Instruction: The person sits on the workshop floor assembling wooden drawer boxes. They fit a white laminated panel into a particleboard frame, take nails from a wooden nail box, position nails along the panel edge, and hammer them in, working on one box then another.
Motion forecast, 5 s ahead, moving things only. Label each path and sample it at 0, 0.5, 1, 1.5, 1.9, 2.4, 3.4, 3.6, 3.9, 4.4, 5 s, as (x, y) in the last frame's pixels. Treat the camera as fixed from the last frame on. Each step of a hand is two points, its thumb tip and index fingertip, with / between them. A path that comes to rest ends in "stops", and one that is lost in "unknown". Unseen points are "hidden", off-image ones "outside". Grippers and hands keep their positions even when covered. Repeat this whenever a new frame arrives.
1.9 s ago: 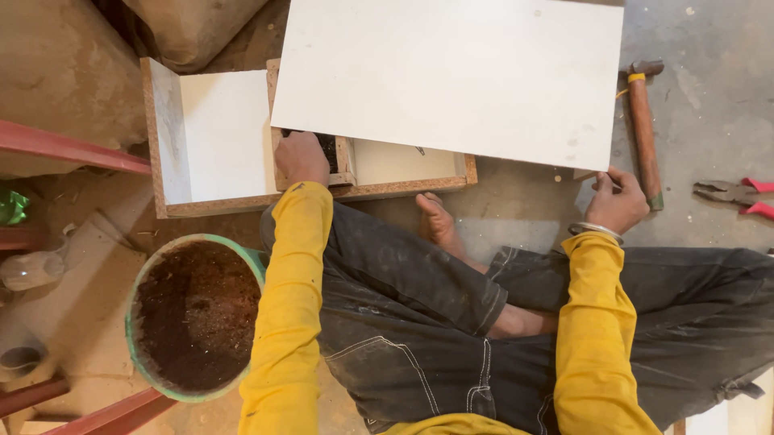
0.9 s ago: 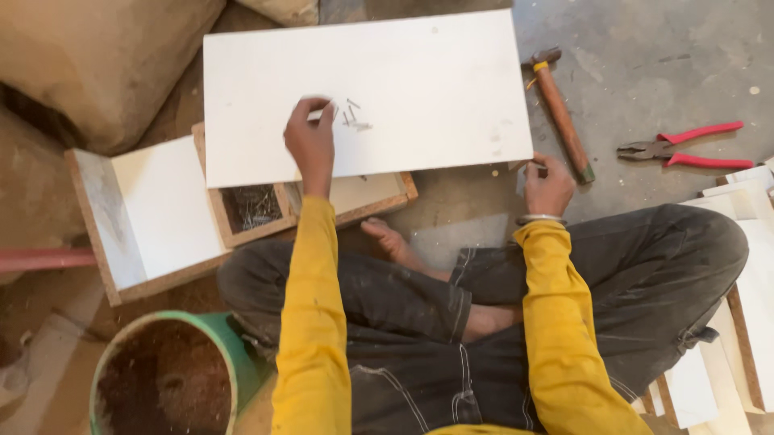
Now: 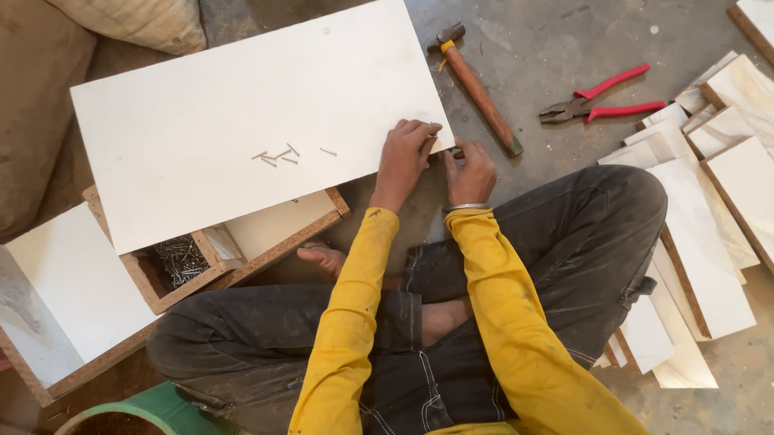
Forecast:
wooden-handled hammer: (476, 89) (476, 89) (476, 89) (476, 89) (476, 89) (476, 89) (476, 89) (476, 89) (476, 89) (475, 88) (604, 68)
single steel nail: (435, 130) (432, 133) (435, 130) (440, 125) (438, 121) (438, 117) (447, 130) (449, 129) (448, 130) (445, 120) (521, 76)
left hand: (433, 140)/(438, 127) (432, 135)/(433, 128) (434, 133)/(435, 125) (439, 130)/(439, 125) (437, 125)/(436, 120) (437, 121)/(436, 116) (447, 132)/(445, 130) (447, 131)/(446, 130) (447, 132)/(444, 132) (449, 120)/(445, 117) (522, 76)/(520, 73)
right hand: (448, 155)/(456, 140) (455, 149)/(457, 138) (455, 148)/(461, 139) (449, 153)/(458, 140) (449, 151)/(458, 145) (448, 151)/(461, 149) (456, 149)/(458, 139) (456, 150)/(457, 141) (453, 150)/(456, 142) (483, 120)/(510, 101) (608, 87)/(622, 105)

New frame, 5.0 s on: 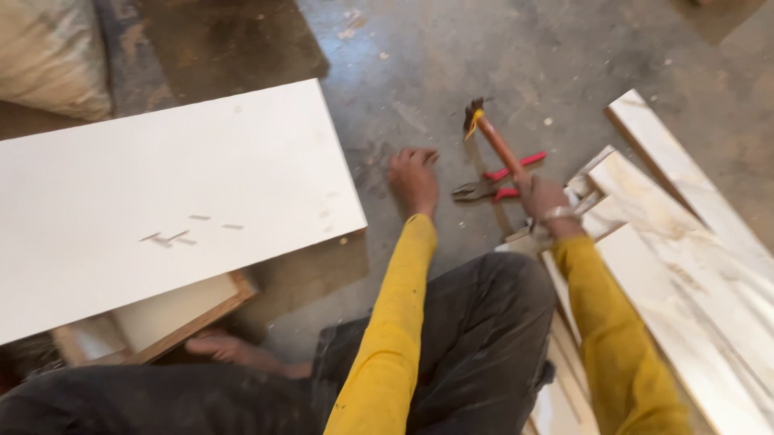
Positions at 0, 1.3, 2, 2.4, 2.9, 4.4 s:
wooden-handled hammer: (505, 155) (482, 184) (484, 184) (485, 185) (491, 180) (474, 183)
left hand: (435, 157)/(433, 154) (425, 165)/(422, 164) (426, 164)/(424, 163) (425, 164)/(422, 164) (424, 164)/(418, 164) (416, 161)/(409, 163)
right hand: (511, 170)/(526, 185) (497, 211)/(507, 220) (500, 213)/(515, 216) (502, 213)/(515, 218) (508, 211)/(518, 218) (492, 210)/(508, 213)

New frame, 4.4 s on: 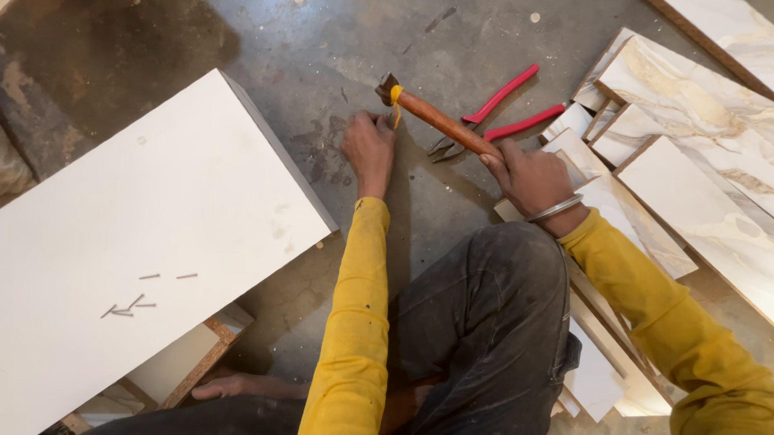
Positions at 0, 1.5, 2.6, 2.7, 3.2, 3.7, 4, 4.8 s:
wooden-handled hammer: (453, 130) (405, 155) (374, 199) stops
single steel nail: (393, 115) (305, 188) (309, 198) stops
left hand: (383, 116)/(377, 120) (300, 197)/(302, 186) (308, 203)/(305, 198) stops
right hand: (483, 158)/(505, 154) (411, 189)/(433, 187) (331, 224)/(333, 203) (333, 225)/(334, 204) (332, 220)/(335, 204) (332, 221)/(337, 204) (343, 219)/(341, 203) (343, 223)/(343, 211)

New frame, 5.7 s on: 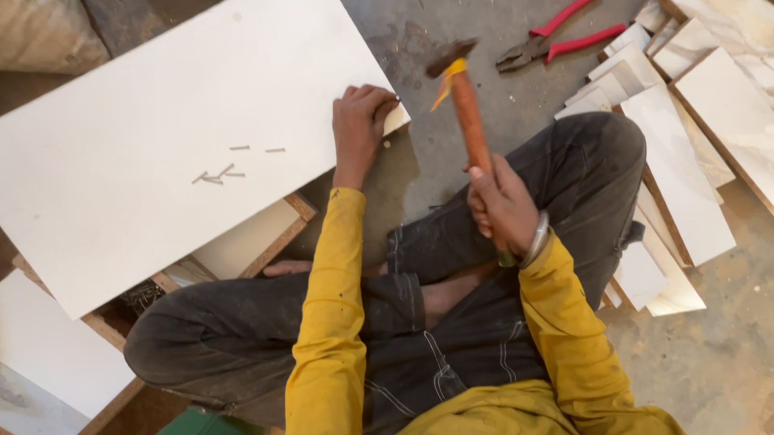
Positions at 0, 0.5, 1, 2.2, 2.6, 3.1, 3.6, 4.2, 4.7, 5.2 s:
wooden-handled hammer: (476, 145) (451, 149) (449, 158) (445, 155) (453, 112) (456, 117) (456, 117) (456, 117) (453, 109) (453, 142)
left hand: (395, 102)/(393, 101) (394, 103)/(392, 101) (395, 101)/(393, 99) (395, 104)/(393, 102) (401, 118)/(395, 100) (369, 141)/(394, 98) stops
right hand: (472, 166)/(465, 170) (453, 172)/(452, 174) (451, 173)/(452, 179) (450, 173)/(451, 178) (459, 139)/(464, 109) (400, 137)/(406, 104) (403, 129)/(405, 103) (409, 118)/(408, 101) (438, 109)/(456, 89) (443, 140)/(454, 134)

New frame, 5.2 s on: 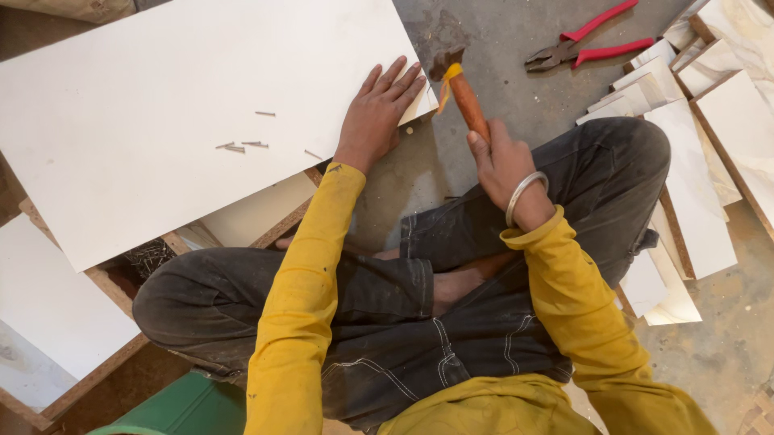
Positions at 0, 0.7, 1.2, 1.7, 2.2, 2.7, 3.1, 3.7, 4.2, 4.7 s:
wooden-handled hammer: (480, 133) (511, 120) (482, 126) (510, 114) (480, 114) (473, 126) (489, 145) (486, 134) (484, 127) (477, 128)
left hand: (392, 122)/(424, 75) (397, 126)/(425, 76) (393, 123)/(414, 56) (394, 126)/(411, 59) (395, 125)/(413, 61) (400, 125)/(412, 61) (421, 134)/(432, 72) unknown
right hand: (470, 131)/(481, 127) (496, 133)/(504, 139) (477, 133)/(487, 130) (501, 134)/(504, 137) (470, 135)/(480, 134) (461, 143)/(474, 148) (481, 140)/(476, 141) unknown

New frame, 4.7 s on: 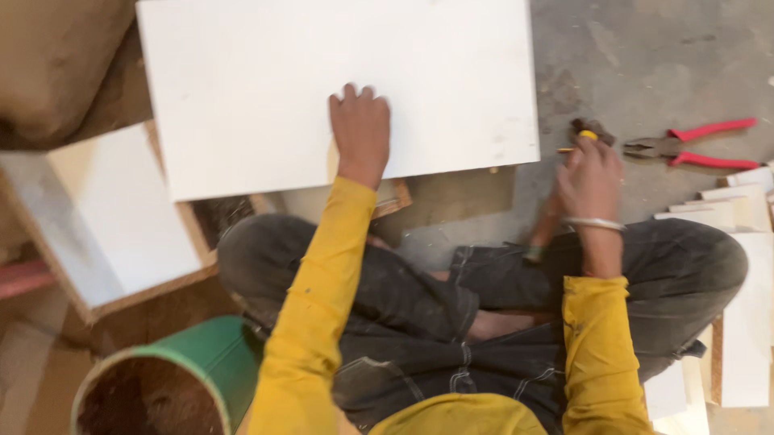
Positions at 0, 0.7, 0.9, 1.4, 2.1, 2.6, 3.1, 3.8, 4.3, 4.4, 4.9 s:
wooden-handled hammer: (561, 193) (529, 193) (529, 193) (529, 193) (529, 193) (529, 193) (529, 193) (529, 193) (529, 193) (529, 193) (552, 180)
left hand: (382, 117)/(381, 123) outside outside outside outside outside outside (484, 2)/outside (486, 3)/outside (487, 2)/outside outside
right hand: (560, 167)/(582, 137) (493, 57)/(502, 20) (486, 31)/outside (482, 33)/(488, 5) (485, 34)/(495, 7) (486, 34)/(491, 8) (485, 31)/(490, 6) (484, 30)/(490, 8) (537, 65)/(539, 58) (558, 117)/(563, 126) (548, 163)/(544, 161)

